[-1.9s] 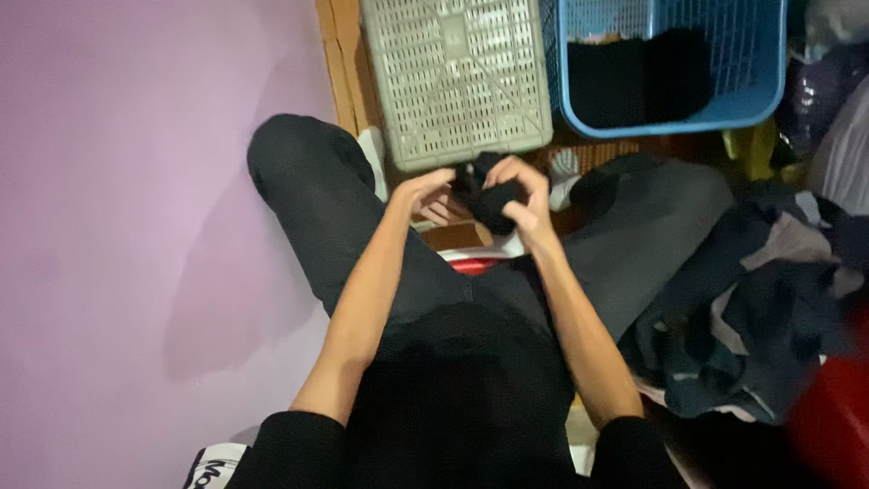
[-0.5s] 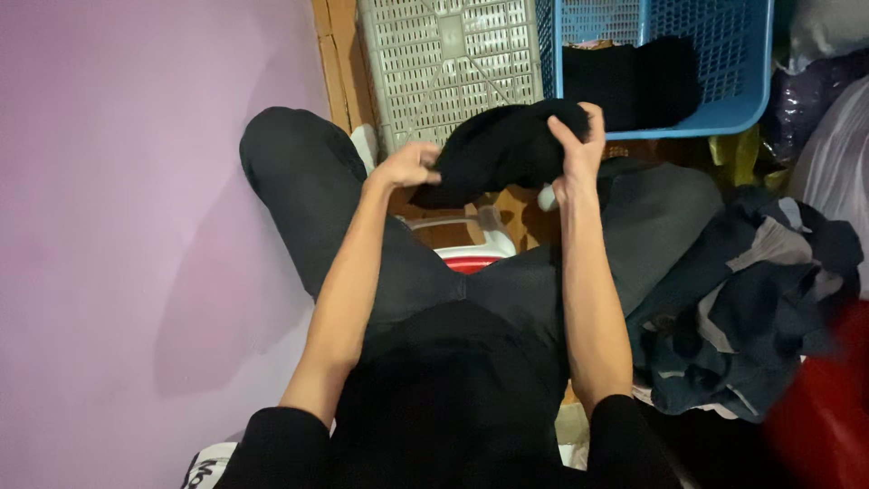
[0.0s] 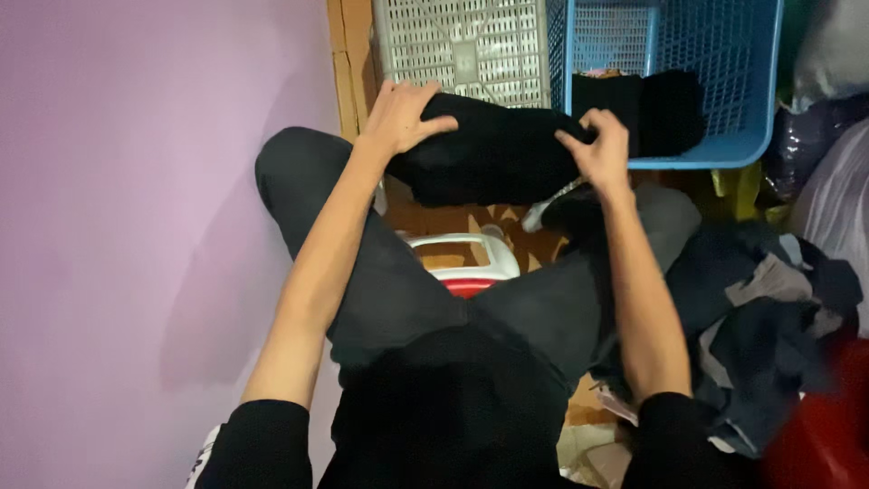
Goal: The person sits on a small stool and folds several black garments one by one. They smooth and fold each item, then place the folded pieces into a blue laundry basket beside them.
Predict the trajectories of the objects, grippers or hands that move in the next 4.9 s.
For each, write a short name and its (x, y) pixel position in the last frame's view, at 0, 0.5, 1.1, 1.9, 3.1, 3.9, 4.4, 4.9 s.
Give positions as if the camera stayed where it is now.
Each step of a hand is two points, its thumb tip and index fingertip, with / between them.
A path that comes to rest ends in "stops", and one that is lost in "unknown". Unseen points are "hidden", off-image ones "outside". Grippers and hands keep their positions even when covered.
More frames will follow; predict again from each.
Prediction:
black shorts: (486, 149) (468, 141) (467, 105) (458, 92) (467, 97) (463, 103) (462, 110) (458, 113)
left hand: (450, 120)/(436, 92) (408, 128)/(400, 97) (383, 52)/(361, 30) (406, 114)/(369, 109) (439, 188)/(447, 157) (421, 154)/(415, 143) (397, 206)/(389, 192) (436, 210)/(445, 173)
right hand: (560, 132)/(586, 128) (541, 118)/(550, 105) (545, 65)/(568, 41) (507, 110)/(516, 85) (485, 154)/(482, 153) (489, 150)/(485, 151) (463, 200)/(461, 188) (517, 184)/(522, 169)

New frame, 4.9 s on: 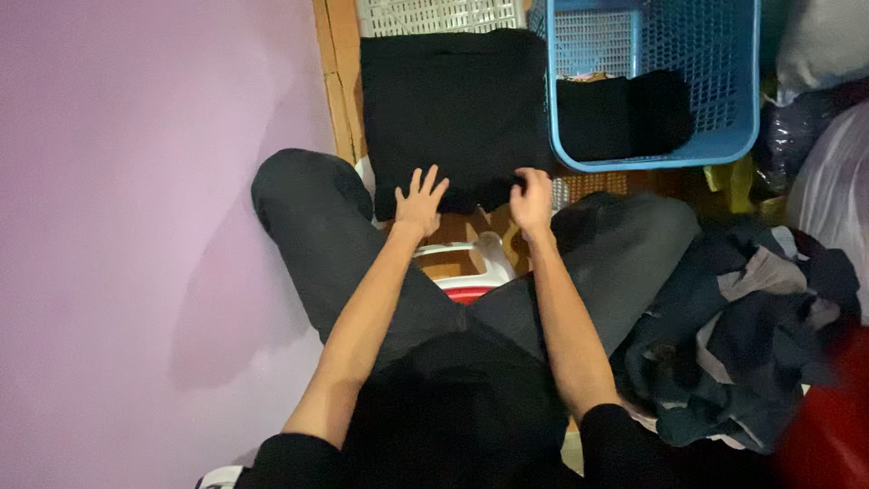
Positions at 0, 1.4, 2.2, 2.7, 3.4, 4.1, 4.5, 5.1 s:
black shorts: (456, 120) (460, 130) (446, 121) (446, 129) (462, 123) (465, 116) (455, 100) (457, 113)
left hand: (439, 216)/(446, 179) (425, 204)/(430, 184) (517, 78)/(530, 70) (528, 95)/(533, 86) (505, 48)/(504, 33) (498, 48)/(501, 30) (537, 96)/(538, 54) (411, 122)/(408, 85)
right hand: (518, 186)/(522, 170) (528, 189)/(544, 186) (518, 174)/(526, 167) (515, 161)/(523, 157) (535, 167)/(548, 156) (544, 169)/(550, 172) (537, 169)/(558, 146) (481, 177)/(506, 143)

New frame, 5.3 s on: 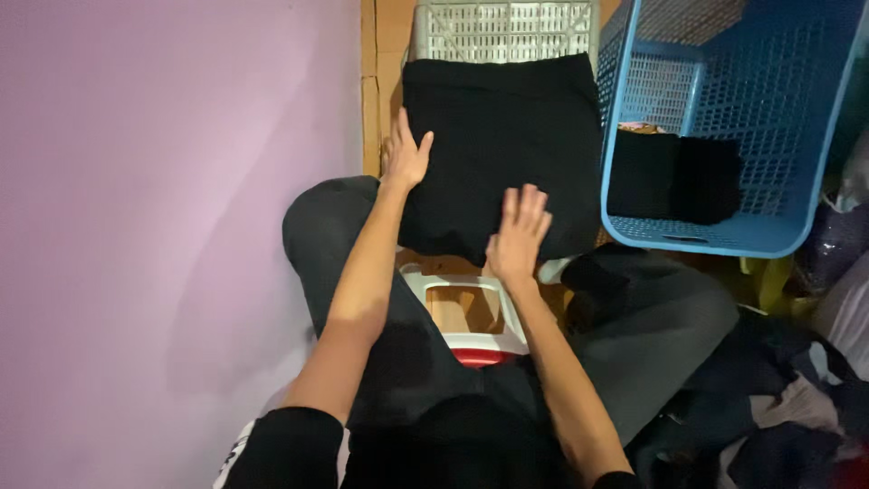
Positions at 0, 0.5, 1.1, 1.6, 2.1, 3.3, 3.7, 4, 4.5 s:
black shorts: (500, 155) (502, 150) (505, 144) (515, 167) (532, 172) (532, 173) (530, 169) (516, 173) (508, 187)
left hand: (428, 135)/(397, 107) (439, 126)/(404, 105) (457, 116)/(435, 89) (520, 124)/(518, 106) (519, 212)/(529, 187) (471, 231)/(471, 209) (464, 242)/(474, 222) (448, 249)/(457, 244) (467, 230)/(493, 202)
right hand: (498, 233)/(515, 189) (412, 226)/(412, 202) (416, 193)/(427, 196) (532, 232)/(537, 196) (559, 248)/(582, 225) (572, 246)/(589, 238) (560, 251)/(567, 242) (540, 264)/(551, 256) (502, 255)/(512, 217)

